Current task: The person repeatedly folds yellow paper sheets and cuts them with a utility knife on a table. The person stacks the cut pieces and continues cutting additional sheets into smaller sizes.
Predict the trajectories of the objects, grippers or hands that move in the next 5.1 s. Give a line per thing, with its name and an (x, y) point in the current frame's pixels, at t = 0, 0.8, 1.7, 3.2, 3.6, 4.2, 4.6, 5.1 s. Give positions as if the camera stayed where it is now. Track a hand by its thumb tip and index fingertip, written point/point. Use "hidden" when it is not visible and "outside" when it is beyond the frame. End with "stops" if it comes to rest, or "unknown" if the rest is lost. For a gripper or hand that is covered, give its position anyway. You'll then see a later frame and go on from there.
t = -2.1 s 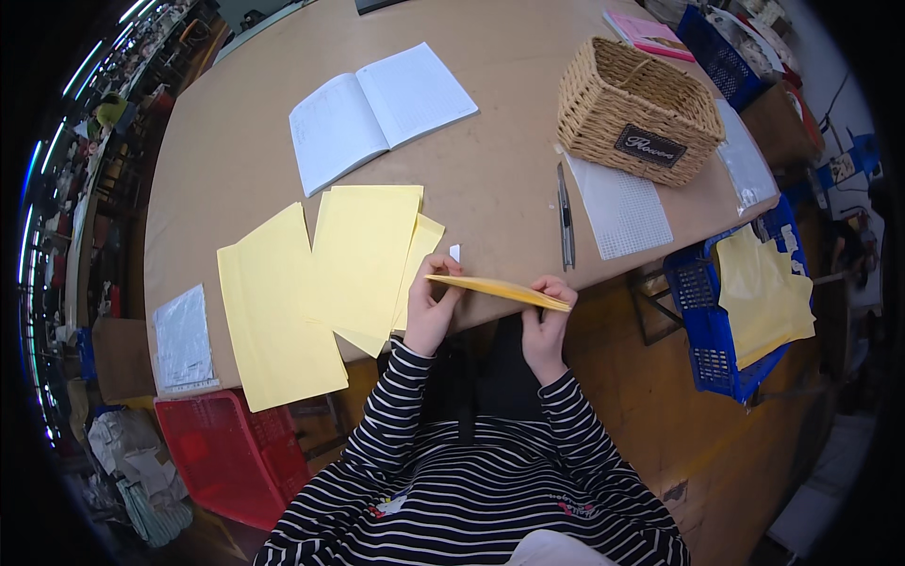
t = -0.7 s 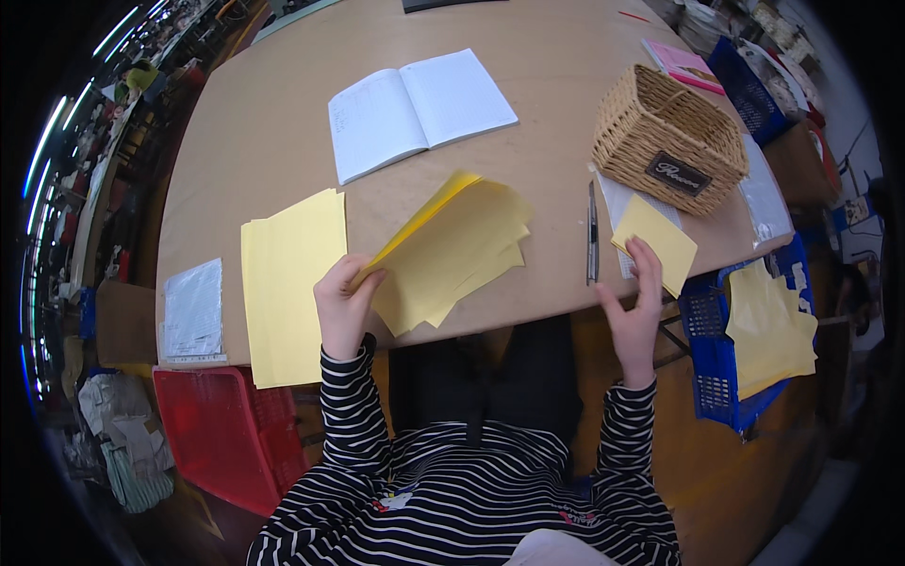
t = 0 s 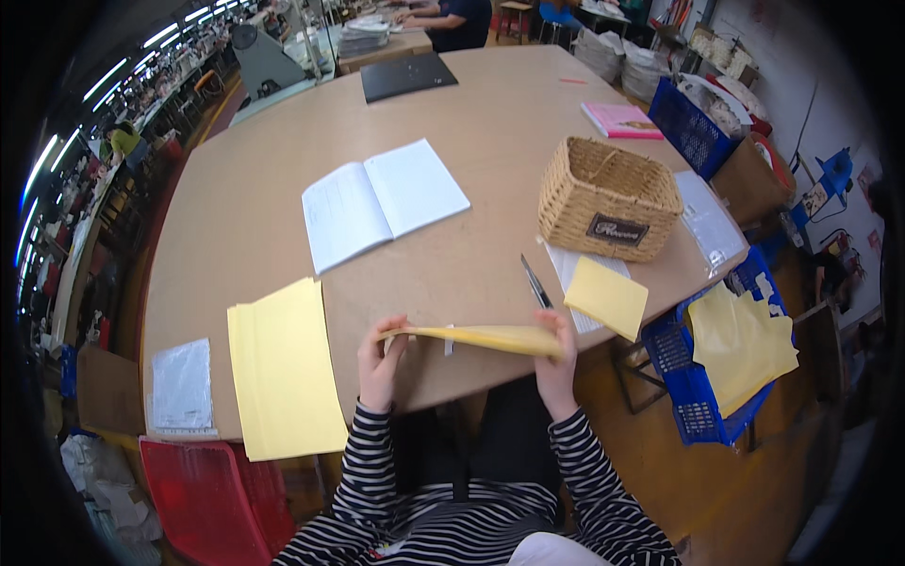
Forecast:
bunch of medium yellow paper sheets: (474, 338) (450, 298) (474, 341) stops
metal utility knife: (537, 286) (537, 286) (537, 286) (488, 320) (494, 291) (499, 333) (499, 343) (490, 363)
left hand: (407, 338)/(400, 317) (398, 333)/(398, 313) (449, 345)/(453, 326) (444, 333)/(423, 298) (444, 335)/(431, 296) (444, 330)/(431, 297) (446, 325)/(435, 317) (446, 328)/(438, 323)
right hand: (530, 337)/(538, 317) (506, 346)/(511, 329) (472, 361)/(485, 330) (504, 338)/(499, 326) (507, 307)/(504, 296) (507, 340)/(502, 328) (511, 352)/(504, 339) (506, 375)/(497, 363)

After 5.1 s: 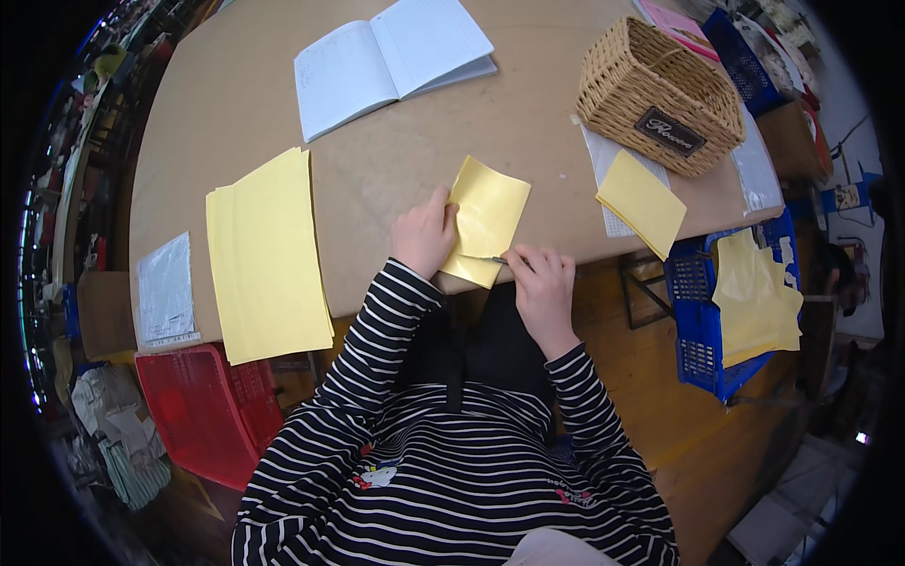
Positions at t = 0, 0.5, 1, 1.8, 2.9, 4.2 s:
bunch of medium yellow paper sheets: (484, 222) (477, 197) (458, 186) (455, 198) (470, 208) hidden
metal utility knife: (511, 262) (503, 247) (502, 285) (512, 286) (516, 296) (520, 270)
left hand: (454, 207)/(445, 200) (446, 186)/(436, 182) (428, 176)/(428, 172) (422, 189)/(427, 189) (442, 199)/(438, 197) unknown
right hand: (518, 271)/(509, 255) (510, 256)/(500, 241) (513, 289)/(511, 270) (514, 315)/(518, 288) (514, 312)/(516, 290) (522, 295)/(525, 276)

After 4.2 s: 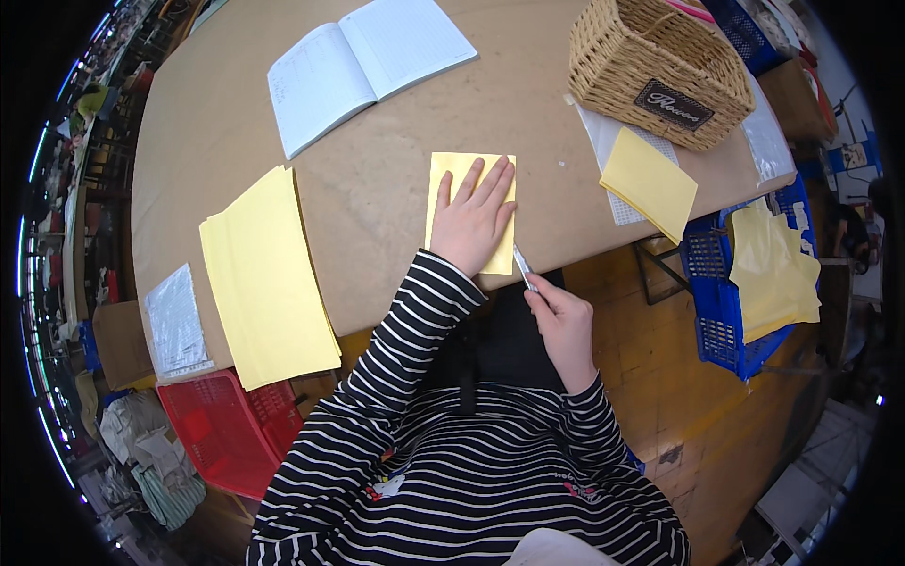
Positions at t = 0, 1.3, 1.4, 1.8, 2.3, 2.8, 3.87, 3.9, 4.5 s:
bunch of medium yellow paper sheets: hidden (470, 216) (474, 225) (466, 211) (470, 212) (466, 216) (476, 225) (476, 223) (503, 231)
metal utility knife: (525, 269) (583, 181) stops
right hand: (530, 294)/(531, 273) (562, 247)/(564, 230) (544, 281)/(541, 269) (515, 284)/(507, 284) (506, 275)/(498, 275) (529, 278)/(517, 256) (493, 267)/(489, 246) (499, 263)/(491, 246) (546, 284)/(528, 269)

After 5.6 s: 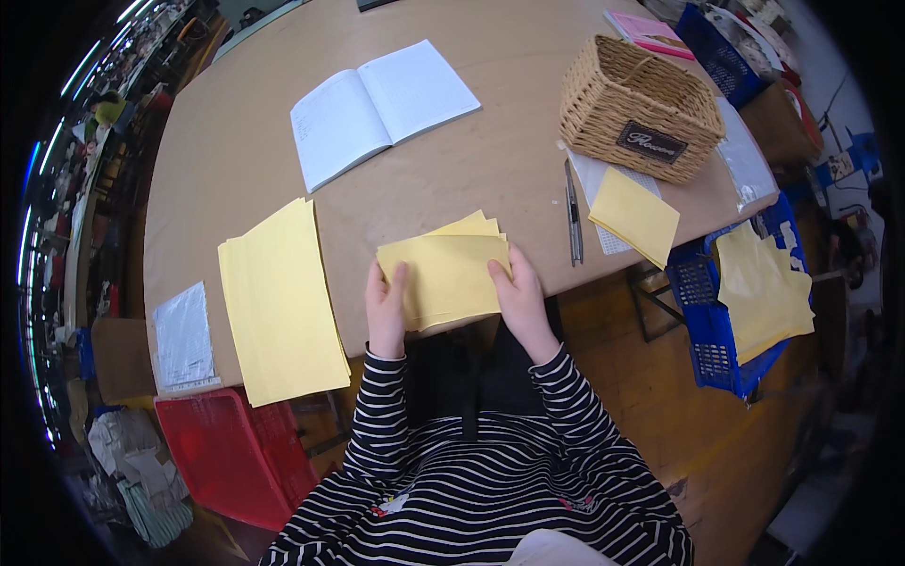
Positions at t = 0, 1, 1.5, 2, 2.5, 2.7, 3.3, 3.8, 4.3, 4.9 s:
bunch of medium yellow paper sheets: (445, 275) (622, 198) (627, 210) (626, 218) stops
stack of large yellow paper sheets: (281, 303) (281, 303) (307, 298) (289, 227) (442, 268) (457, 248) (461, 207) (457, 252) (452, 188) (451, 213)
left hand: (399, 267)/(396, 254) (351, 284)/(338, 262) (267, 340)/(255, 336) (232, 349)/(226, 331) (305, 267)/(288, 244) (335, 256)/(329, 234) (347, 248)/(351, 231) (369, 268)/(374, 260) (388, 288)/(386, 265) (350, 287)/(354, 263)
right hand: (492, 262)/(498, 239) (650, 231)/(652, 217) (649, 229)/(674, 206) (482, 247)/(512, 166) (575, 253)/(572, 233) (599, 249)/(599, 228) (568, 240)/(566, 223) (540, 261)/(545, 252) (494, 277)/(504, 254) (550, 271)/(549, 256)

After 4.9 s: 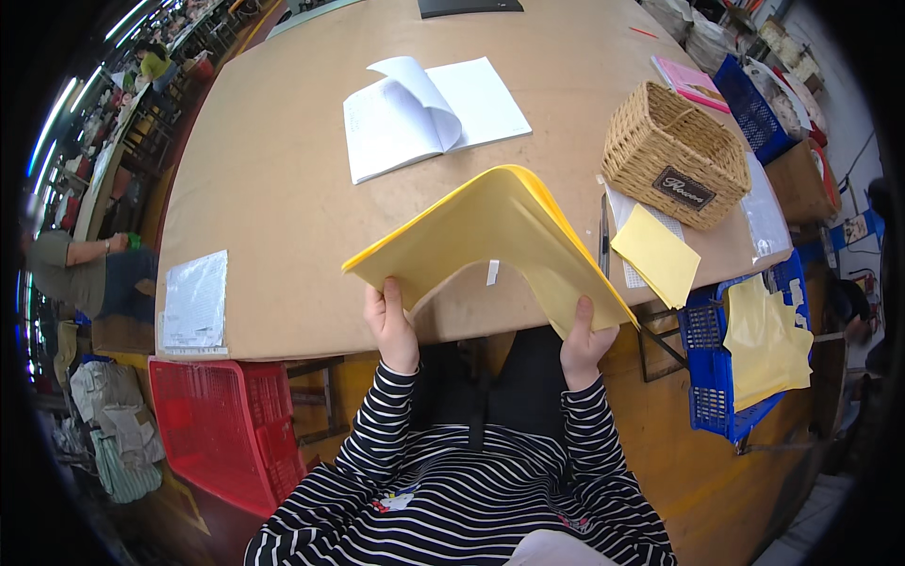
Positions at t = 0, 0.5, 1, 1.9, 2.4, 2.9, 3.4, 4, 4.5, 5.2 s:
stack of large yellow paper sheets: (495, 226) (497, 230) (461, 246) (518, 261) (501, 262) (505, 259) (496, 245) (495, 251) (505, 255) (516, 255)
left hand: (387, 280)/(393, 258) (487, 313)/(480, 285) (404, 279)/(411, 251) (478, 270)/(479, 251) (470, 256)/(458, 243) (465, 257)/(462, 242) (455, 249)/(459, 229) (457, 261)/(451, 261) (459, 274)/(454, 255) (461, 254)/(456, 228)
right hand: (579, 294)/(579, 280) (485, 302)/(511, 251) (512, 286)/(553, 227) (533, 280)/(543, 264) (530, 268)/(552, 237) (543, 259)/(568, 233) (523, 263)/(520, 257) (522, 276)/(547, 238) (539, 266)/(544, 244) (550, 269)/(560, 242)

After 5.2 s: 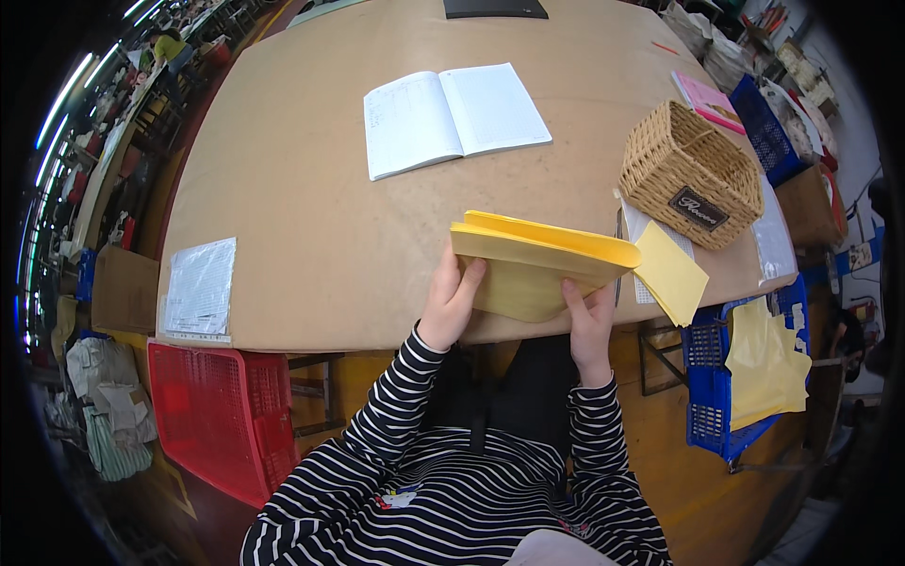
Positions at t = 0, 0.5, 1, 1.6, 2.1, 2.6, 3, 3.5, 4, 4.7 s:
stack of large yellow paper sheets: (534, 265) (531, 265) (508, 260) (543, 255) (516, 305) (527, 284) (529, 262) (505, 288) (538, 272) (528, 290)
left hand: (478, 260)/(474, 233) (460, 259)/(469, 241) (440, 247)/(450, 234) (453, 263)/(457, 247) (429, 264)/(438, 246) (441, 280)/(445, 247) (508, 300)/(496, 271) (440, 268)/(454, 253) (478, 258)/(481, 234) (482, 250)/(494, 245)
right hand: (564, 280)/(576, 254) (563, 283)/(570, 257) (575, 282)/(599, 244) (596, 290)/(597, 270) (601, 289)/(603, 272) (590, 300)/(601, 283) (497, 307)/(531, 247) (536, 298)/(558, 259) (546, 290)/(564, 270) (589, 261)/(568, 256)

